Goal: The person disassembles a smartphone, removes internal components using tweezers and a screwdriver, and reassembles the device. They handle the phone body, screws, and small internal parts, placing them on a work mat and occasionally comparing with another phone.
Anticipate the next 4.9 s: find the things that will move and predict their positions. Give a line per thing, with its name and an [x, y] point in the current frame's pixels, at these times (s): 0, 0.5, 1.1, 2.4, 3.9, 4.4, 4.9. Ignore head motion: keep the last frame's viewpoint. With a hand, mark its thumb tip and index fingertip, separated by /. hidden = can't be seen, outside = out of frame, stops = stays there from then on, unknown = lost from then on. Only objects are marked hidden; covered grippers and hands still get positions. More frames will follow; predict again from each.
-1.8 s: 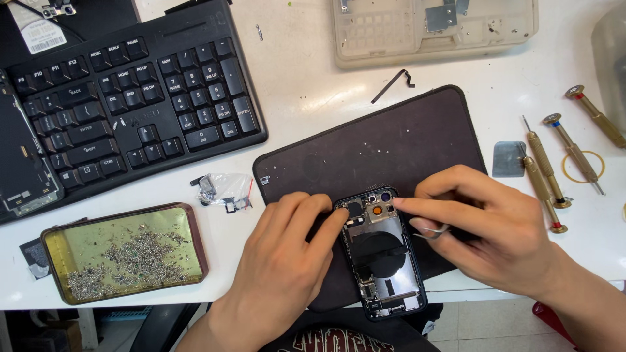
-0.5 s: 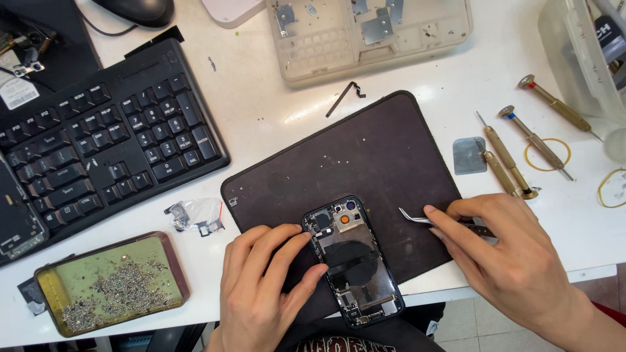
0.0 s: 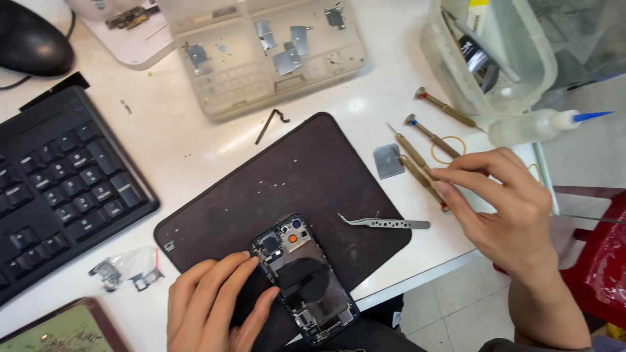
brass screwdriver with black band: [413, 154] [420, 146] [424, 152] [300, 171] [340, 165] [339, 168] [327, 214]
left hand: [272, 293]/[250, 262] [273, 293]/[252, 262] [278, 291]/[254, 261] [276, 293]/[252, 261] [279, 296]/[258, 264] [279, 297]/[258, 264] [277, 294]/[264, 268]
right hand: [433, 187]/[435, 167] [424, 165]/[433, 146] [421, 165]/[414, 152] [292, 180]/[294, 145] [330, 173]/[337, 120] [331, 175]/[337, 124] [326, 222]/[328, 197]

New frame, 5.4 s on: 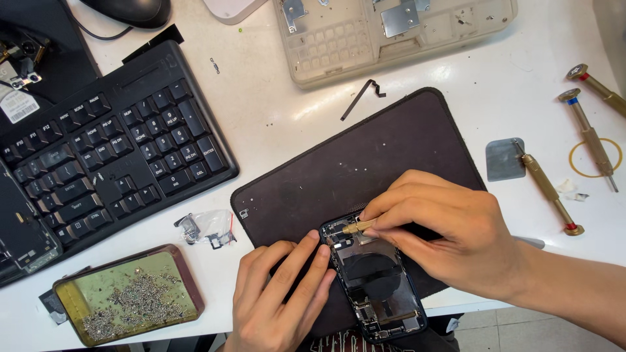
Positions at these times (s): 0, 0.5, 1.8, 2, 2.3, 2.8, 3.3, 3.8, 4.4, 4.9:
brass screwdriver with black band: [366, 225] [362, 223] [355, 225] [356, 225] [353, 222] [358, 222] [431, 139] [391, 143] [432, 162] [438, 152]
right hand: [373, 237]/[374, 225] [370, 238]/[374, 225] [364, 228]/[360, 208] [365, 223]/[360, 205] [361, 220]/[361, 202] [362, 226]/[366, 212] [447, 123]/[446, 115] [375, 151]/[395, 98] [414, 166]/[455, 100] [420, 160]/[457, 94]

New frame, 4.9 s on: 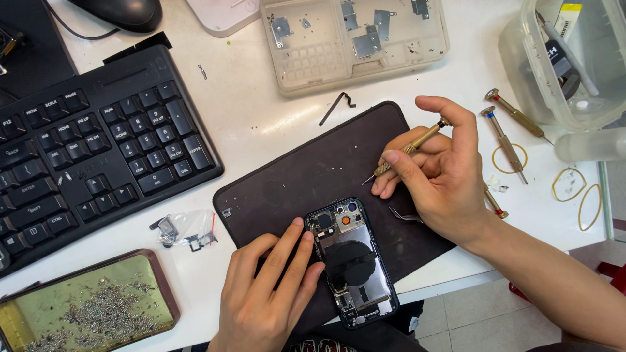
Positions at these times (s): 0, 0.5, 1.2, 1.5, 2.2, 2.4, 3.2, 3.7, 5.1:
brass screwdriver with black band: [409, 149] [412, 148] [412, 150] [413, 150] [335, 210] [331, 211] hidden hidden [446, 170]
left hand: [318, 268]/[309, 238] [321, 270]/[311, 241] [321, 269]/[311, 239] [321, 269]/[311, 239] [324, 270]/[310, 236] [325, 270]/[310, 235] [324, 269]/[310, 236] [325, 269]/[310, 237] [355, 326]/[360, 297]
right hand: [394, 156]/[420, 102] [396, 156]/[424, 101] [397, 156]/[426, 101] [396, 158]/[423, 106] [323, 224]/[322, 183] [322, 225]/[321, 187] [320, 223]/[292, 222] [320, 228]/[292, 225] [440, 173]/[480, 129]

